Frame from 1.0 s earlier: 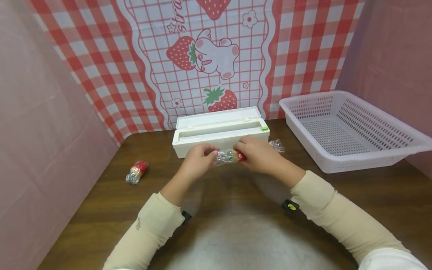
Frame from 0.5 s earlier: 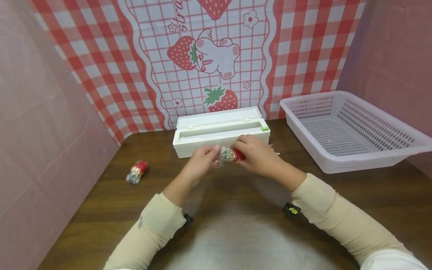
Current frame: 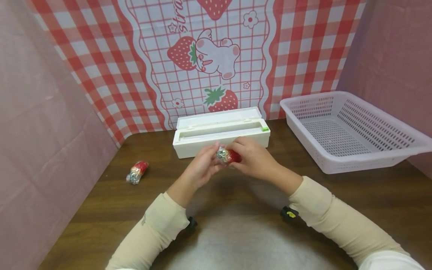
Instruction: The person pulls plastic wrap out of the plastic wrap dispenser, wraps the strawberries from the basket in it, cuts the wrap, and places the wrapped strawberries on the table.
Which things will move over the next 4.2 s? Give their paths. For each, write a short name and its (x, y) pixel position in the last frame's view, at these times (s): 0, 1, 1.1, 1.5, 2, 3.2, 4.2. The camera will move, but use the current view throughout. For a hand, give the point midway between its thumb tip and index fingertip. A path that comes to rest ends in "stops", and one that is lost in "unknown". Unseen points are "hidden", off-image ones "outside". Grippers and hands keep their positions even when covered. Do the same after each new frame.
plastic-wrapped strawberry: (229, 156) (228, 152) (227, 149) (228, 147) (233, 147) (233, 150) (234, 155)
right hand: (232, 157) (240, 143) (245, 141) (243, 140) (238, 142) (243, 146) (239, 155)

